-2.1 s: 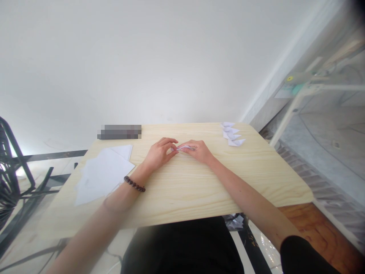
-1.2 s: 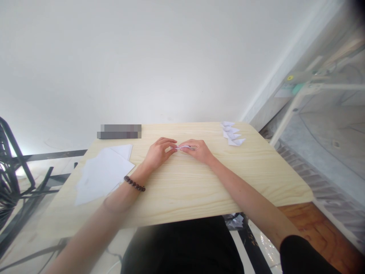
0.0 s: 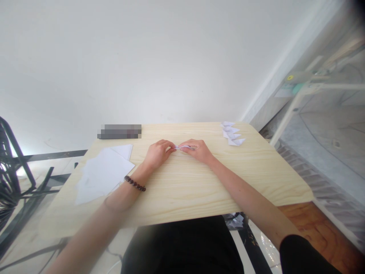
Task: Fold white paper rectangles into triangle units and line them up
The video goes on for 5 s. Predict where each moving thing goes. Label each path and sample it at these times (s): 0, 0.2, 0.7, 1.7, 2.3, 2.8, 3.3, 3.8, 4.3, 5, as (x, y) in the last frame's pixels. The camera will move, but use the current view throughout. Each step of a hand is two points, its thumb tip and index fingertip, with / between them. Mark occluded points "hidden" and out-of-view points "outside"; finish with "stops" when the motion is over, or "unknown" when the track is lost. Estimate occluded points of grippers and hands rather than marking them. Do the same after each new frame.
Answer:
folded white paper: (182, 148) (182, 147) (182, 147) (184, 146) (186, 146) (186, 146) (186, 147) (184, 145) (179, 141) (180, 142)
right hand: (182, 150)/(179, 148) (183, 149)/(179, 148) (183, 149)/(180, 147) (183, 150)/(181, 148) (183, 148)/(181, 147) (183, 148)/(181, 148) (182, 150)/(180, 149) (182, 149)/(183, 147) (186, 142)/(184, 144) (187, 141)/(184, 145)

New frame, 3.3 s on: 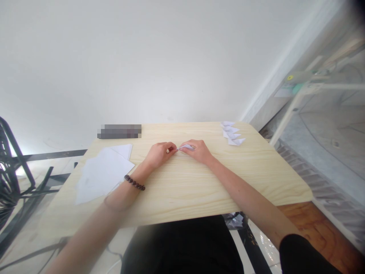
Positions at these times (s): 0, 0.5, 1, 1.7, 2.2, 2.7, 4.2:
folded white paper: (185, 147) (184, 144) (179, 140) (180, 141) stops
right hand: (182, 149)/(180, 149) (182, 148)/(183, 147) (186, 141)/(183, 144) stops

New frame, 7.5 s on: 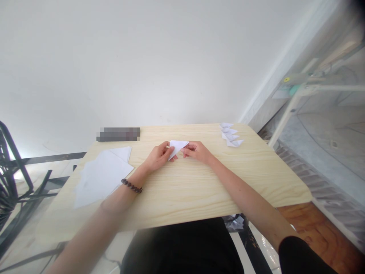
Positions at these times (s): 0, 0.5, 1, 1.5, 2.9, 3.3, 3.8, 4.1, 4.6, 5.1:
folded white paper: (177, 146) (178, 147) (177, 149) (177, 149) (179, 154) (177, 156) (175, 155) stops

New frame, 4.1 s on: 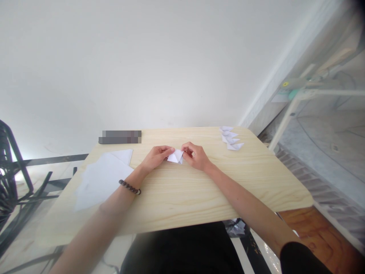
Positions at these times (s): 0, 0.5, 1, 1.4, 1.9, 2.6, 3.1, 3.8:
right hand: (185, 155)/(182, 152) (186, 150)/(185, 158) (182, 155)/(183, 160) (182, 154)/(186, 161) (182, 153)/(187, 160) (182, 153)/(187, 160) (184, 149)/(186, 158) (183, 150)/(184, 155)

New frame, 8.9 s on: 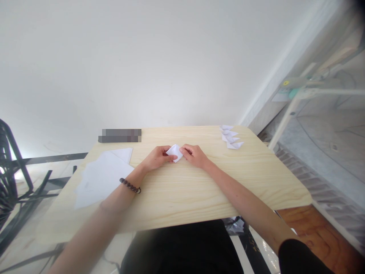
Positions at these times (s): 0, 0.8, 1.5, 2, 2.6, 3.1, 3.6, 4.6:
left hand: (177, 157)/(178, 156) (174, 155)/(178, 147) (174, 154)/(173, 150) (175, 155)/(174, 150) (174, 155)/(175, 148) (174, 154)/(173, 147) (174, 154)/(174, 149) (176, 155)/(177, 151)
right hand: (182, 151)/(183, 156) (185, 147)/(187, 154) (185, 152)/(180, 144) (183, 153)/(179, 145) (183, 153)/(179, 144) (183, 151)/(179, 144) (183, 151)/(179, 144) (183, 152)/(179, 150)

